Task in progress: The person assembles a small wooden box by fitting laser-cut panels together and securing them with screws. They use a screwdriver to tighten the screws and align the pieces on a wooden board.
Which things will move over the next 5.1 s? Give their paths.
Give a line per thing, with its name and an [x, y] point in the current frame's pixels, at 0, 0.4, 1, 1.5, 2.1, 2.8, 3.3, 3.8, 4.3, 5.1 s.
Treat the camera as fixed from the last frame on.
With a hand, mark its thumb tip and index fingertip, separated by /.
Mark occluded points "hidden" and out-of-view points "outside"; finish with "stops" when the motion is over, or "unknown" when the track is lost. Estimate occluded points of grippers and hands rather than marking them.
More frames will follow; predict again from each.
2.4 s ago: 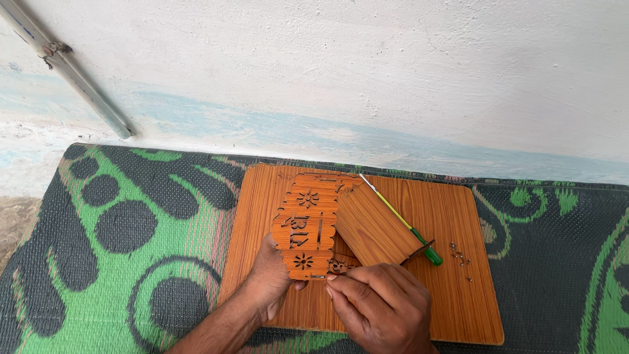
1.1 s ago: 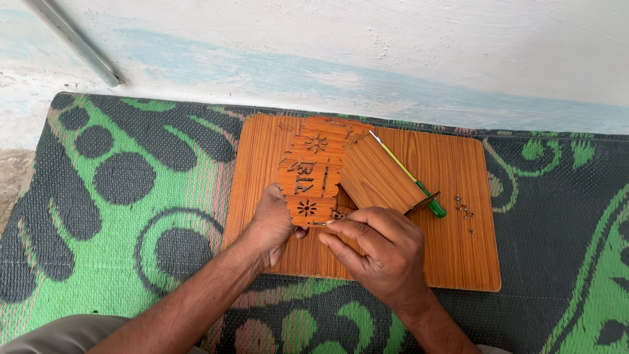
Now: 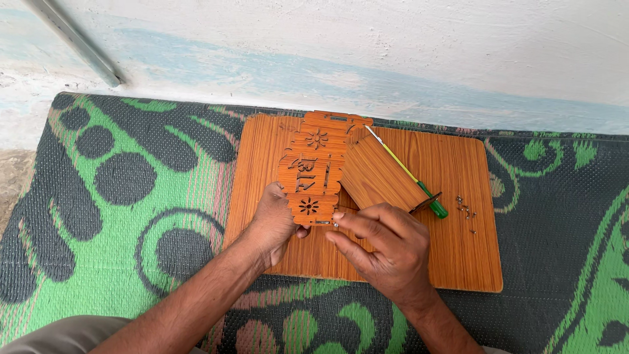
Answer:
carved wooden panel assembly: [314, 171] [315, 171] [292, 159] [303, 142] [287, 139] [286, 141] [286, 137] [286, 139] [278, 133] [271, 135]
green and yellow screwdriver: [410, 175] [410, 175] [412, 175] [471, 160] [432, 235] [411, 233] [408, 232] [411, 225] [382, 228] [352, 248]
small metal screw: [334, 225] [336, 222] [323, 204] [336, 179] [325, 176] [321, 181] [321, 179] [318, 179] [301, 174] [288, 174]
left hand: [317, 192]/[319, 199] [314, 192]/[319, 198] [291, 178]/[311, 184] [266, 146]/[311, 170] [305, 173]/[305, 171] [303, 176]/[303, 175] [301, 174]/[303, 173] [298, 174]/[300, 171] [285, 164]/[291, 165] [273, 160]/[270, 159]
right hand: [332, 235]/[341, 223] [337, 232]/[347, 215] [433, 218]/[436, 195] [497, 163]/[496, 155] [466, 268]/[500, 243] [445, 261]/[475, 241] [449, 267]/[479, 240] [447, 251]/[476, 226] [408, 239]/[422, 228] [363, 278]/[370, 253]

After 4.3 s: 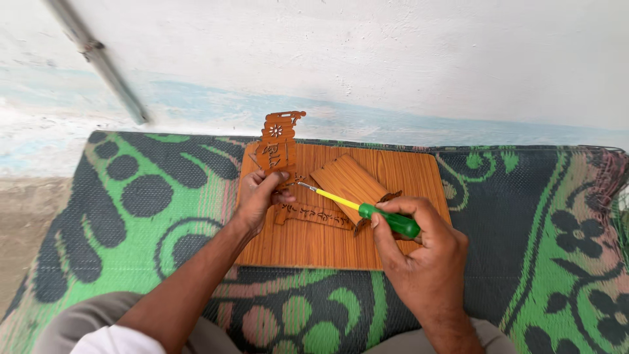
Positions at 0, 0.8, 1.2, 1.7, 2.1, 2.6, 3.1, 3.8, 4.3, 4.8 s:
green and yellow screwdriver: [357, 207] [337, 231] [327, 237] [330, 234] [340, 237] [338, 241] [331, 239] [337, 233] [337, 237] [334, 240]
left hand: [284, 174]/[289, 176] [274, 171]/[271, 171] [278, 172]/[275, 171] [276, 171]/[280, 174] [278, 171]/[274, 172] [282, 174]/[280, 176] [282, 174]/[284, 177] stops
right hand: [377, 216]/[386, 206] [347, 255]/[352, 236] [337, 261]/[347, 243] [342, 263]/[351, 253] [350, 259]/[363, 247] [347, 261]/[361, 247] [341, 263]/[355, 243] [344, 257]/[360, 246] [348, 259]/[360, 247] [344, 262]/[356, 249]

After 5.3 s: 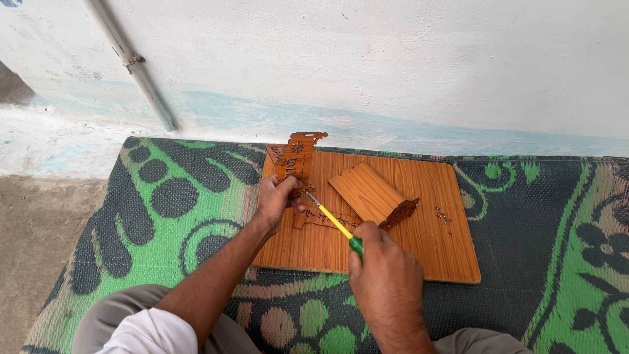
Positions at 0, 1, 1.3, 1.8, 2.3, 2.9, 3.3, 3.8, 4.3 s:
carved wooden panel assembly: [297, 162] [298, 163] [297, 162] [297, 162] [292, 155] [307, 154] [305, 123] [318, 107] [300, 148]
green and yellow screwdriver: [341, 228] [342, 228] [341, 224] [341, 227] [376, 218] [329, 194] [331, 155] [332, 142] [326, 166]
small metal screw: [307, 193] [307, 193] [305, 194] [307, 191] hidden hidden hidden hidden [315, 178]
left hand: [297, 182]/[299, 184] [297, 183]/[300, 185] [296, 183]/[300, 183] [297, 182]/[301, 185] [299, 176]/[303, 178] [304, 174]/[315, 177] [302, 143]/[307, 151] [297, 114]/[312, 127] [299, 159]/[312, 172]
right hand: [351, 249]/[363, 236] [344, 250]/[367, 235] [348, 246]/[363, 237] [346, 251]/[363, 231] [384, 245]/[396, 242] [329, 181]/[324, 187] [328, 148]/[327, 145] [329, 139]/[328, 134] [324, 168]/[322, 157]

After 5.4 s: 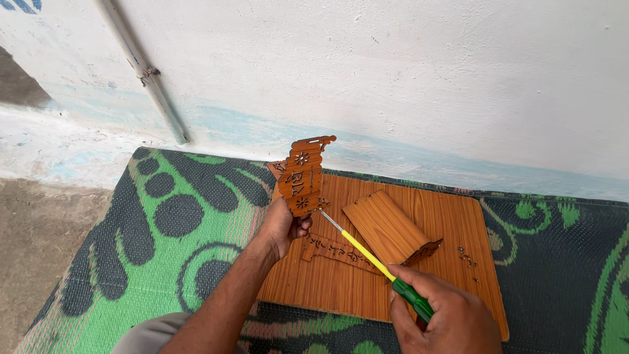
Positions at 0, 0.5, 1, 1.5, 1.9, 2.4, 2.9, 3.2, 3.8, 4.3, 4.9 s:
carved wooden panel assembly: [302, 178] [306, 181] [304, 180] [307, 184] [313, 185] [312, 178] [313, 177] [312, 176] [314, 178] [318, 182] [318, 183]
green and yellow screwdriver: [379, 265] [380, 265] [379, 264] [372, 270] [368, 272] [366, 260] [364, 265] [358, 259] [365, 267] stops
left hand: [301, 202]/[304, 206] [305, 202]/[307, 206] [305, 203]/[307, 206] [307, 201]/[310, 205] [307, 200]/[311, 206] [312, 198]/[313, 204] [311, 196]/[314, 201] [309, 195]/[313, 199] [310, 192]/[320, 195] stops
right hand: [396, 302]/[395, 275] [395, 302]/[395, 271] [396, 306]/[396, 275] [388, 308]/[389, 283] [381, 303]/[385, 281] [379, 297]/[385, 276] [373, 302]/[378, 269] [366, 294]/[370, 274] [369, 305]/[374, 267] [365, 291]/[369, 275] [369, 294]/[372, 279]

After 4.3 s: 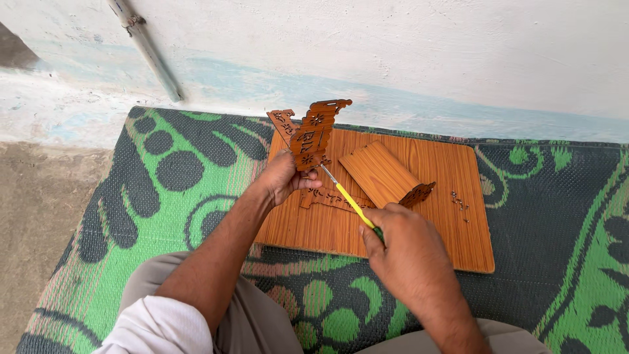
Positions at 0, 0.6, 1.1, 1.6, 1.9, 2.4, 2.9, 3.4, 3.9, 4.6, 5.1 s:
carved wooden panel assembly: [313, 137] [313, 137] [320, 143] [321, 143] [318, 141] [323, 144] [322, 141] [323, 144] [305, 128] [329, 143] [337, 145]
green and yellow screwdriver: [356, 207] [360, 209] [363, 220] [355, 208] [370, 229] [356, 206] [366, 232] [369, 236] [354, 199] [357, 192] [361, 201]
small metal screw: [321, 164] [323, 164] [328, 169] [326, 167] [326, 164] [329, 167] [328, 166] [328, 168] [329, 172] [331, 177] [333, 180]
left hand: [307, 151]/[316, 156] [308, 148]/[316, 154] [315, 153]/[323, 157] [317, 153]/[324, 161] [313, 147]/[322, 155] [319, 152]/[323, 162] [317, 151]/[325, 161] [317, 154]/[325, 162] [300, 145]/[312, 151] [309, 153]/[325, 169] [316, 150]/[325, 176]
right hand: [360, 229]/[364, 217] [364, 234]/[367, 222] [353, 225]/[359, 227] [354, 218]/[353, 226] [356, 210]/[346, 222] [347, 214]/[352, 208] [347, 208]/[345, 208] [351, 206]/[343, 208] [353, 209]/[354, 210] [367, 208]/[369, 202] [346, 197]/[357, 177]

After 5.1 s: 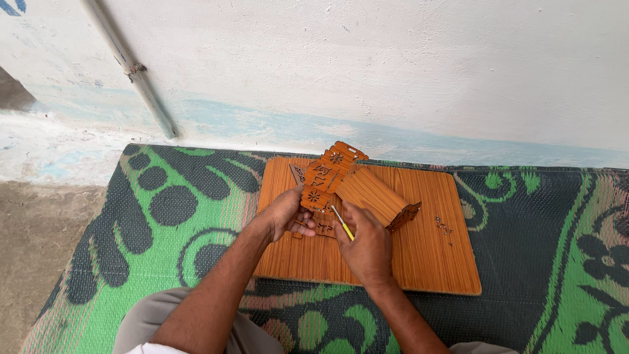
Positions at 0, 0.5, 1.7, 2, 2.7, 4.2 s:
carved wooden panel assembly: [325, 177] [341, 175] [347, 176] [348, 178] [381, 181] [437, 195]
green and yellow screwdriver: [349, 233] hidden [378, 251] stops
small metal screw: [322, 210] [330, 209] [334, 200] [335, 197] [351, 210] [403, 219]
left hand: [306, 182]/[315, 207] [311, 178]/[316, 214] [325, 181]/[328, 187] [330, 179]/[324, 194] [346, 183]/[331, 200] [399, 193]/[386, 201]
right hand: [335, 227]/[345, 207] [332, 221]/[334, 211] [348, 206]/[346, 198] [334, 214]/[334, 203] [434, 197]/[432, 190] [521, 196]/[516, 190]

